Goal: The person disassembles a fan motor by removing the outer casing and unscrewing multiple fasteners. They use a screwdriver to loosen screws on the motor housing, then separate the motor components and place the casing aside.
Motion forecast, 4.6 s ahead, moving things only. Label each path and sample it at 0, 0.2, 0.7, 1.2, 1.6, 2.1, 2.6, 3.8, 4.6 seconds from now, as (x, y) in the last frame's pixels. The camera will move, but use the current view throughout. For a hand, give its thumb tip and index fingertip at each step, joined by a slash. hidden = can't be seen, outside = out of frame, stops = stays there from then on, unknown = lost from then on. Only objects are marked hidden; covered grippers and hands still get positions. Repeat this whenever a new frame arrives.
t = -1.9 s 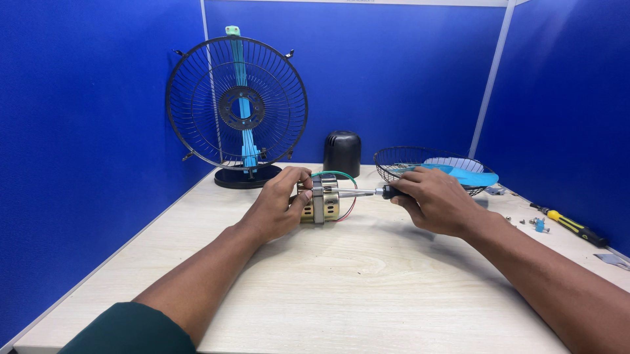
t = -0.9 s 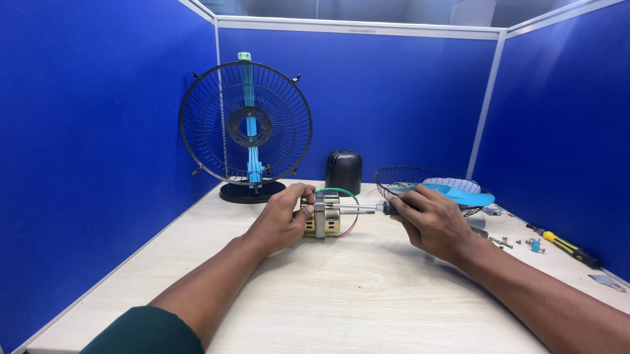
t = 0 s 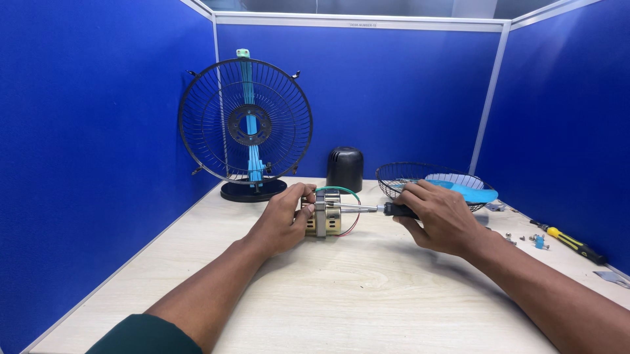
right hand: (396, 216)/(403, 209) (396, 213)/(404, 204) (403, 212)/(403, 202) (410, 220)/(413, 217) (410, 219)/(407, 206) (399, 218)/(405, 208) (403, 218)/(404, 210) (399, 216)/(407, 205) (401, 211)/(403, 204)

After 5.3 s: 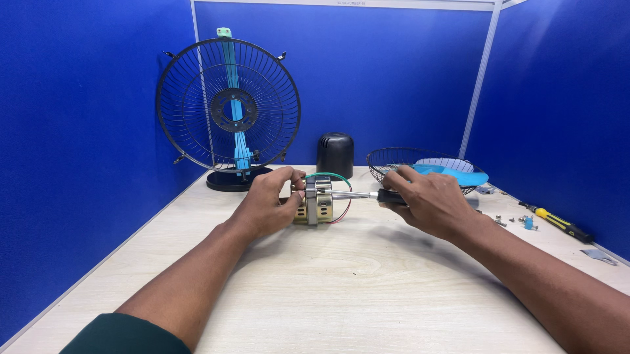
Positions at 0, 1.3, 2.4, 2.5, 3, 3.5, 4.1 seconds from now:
black-handled screwdriver: (384, 196) (383, 189) (395, 193) (399, 196) (403, 216) (407, 225) (411, 228)
long motor screw: hidden hidden (332, 190) (337, 191) (340, 215) (343, 236) (343, 236)
small metal nut: hidden hidden hidden hidden hidden (311, 194) (350, 214)
left hand: (300, 194)/(301, 191) (300, 195)/(300, 192) (299, 193)/(299, 194) (299, 193)/(299, 194) (303, 193)/(302, 195) (305, 194)/(304, 194) (348, 221)/(344, 219)
right hand: (385, 205)/(392, 189) (389, 195)/(390, 181) (405, 199)/(408, 189) (403, 206)/(408, 192) (411, 229)/(409, 220) (416, 231)/(409, 224) (375, 222)/(372, 217)

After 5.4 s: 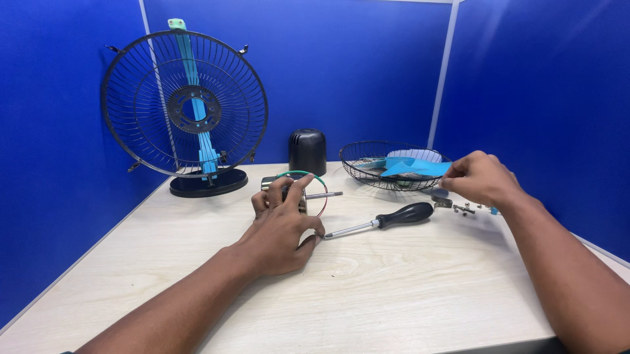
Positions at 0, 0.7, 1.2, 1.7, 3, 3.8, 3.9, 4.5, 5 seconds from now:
long motor screw: hidden hidden (324, 225) (329, 220) (443, 194) hidden hidden hidden hidden
left hand: (311, 246)/(321, 239) (308, 242)/(310, 239) (320, 228)/(316, 227) (325, 222)/(316, 221) (317, 236)/(323, 227) (304, 228)/(312, 209) (295, 225)/(305, 199) (283, 211)/(258, 167) (290, 209)/(265, 180)
right hand: (443, 184)/(447, 182) (460, 203)/(462, 195) (377, 208)/(377, 205) (334, 228)/(333, 222) (450, 190)/(451, 190) (443, 200)/(449, 196) (434, 199)/(437, 194) (366, 207)/(369, 207) (342, 217)/(340, 205)

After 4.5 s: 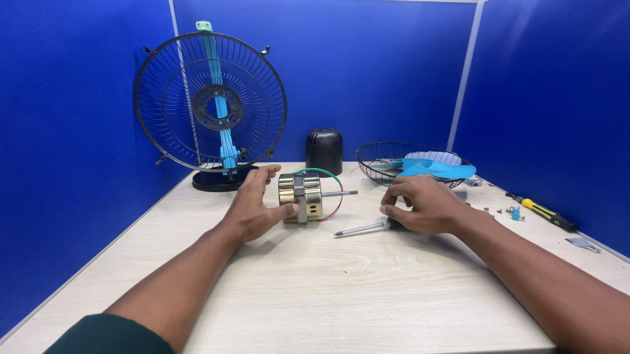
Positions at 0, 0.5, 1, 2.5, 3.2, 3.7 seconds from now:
metal fan motor: (301, 198) (304, 200) (325, 207) stops
left hand: (302, 210)/(278, 167) (309, 208)/(284, 179) (330, 220)/(307, 194) (330, 230)/(316, 194) (328, 230)/(315, 190) (325, 228)/(312, 193)
right hand: (384, 209)/(387, 209) (361, 218)/(358, 207) (355, 221)/(351, 192) (343, 234)/(337, 185) (342, 233)/(336, 184) (339, 231)/(335, 181)

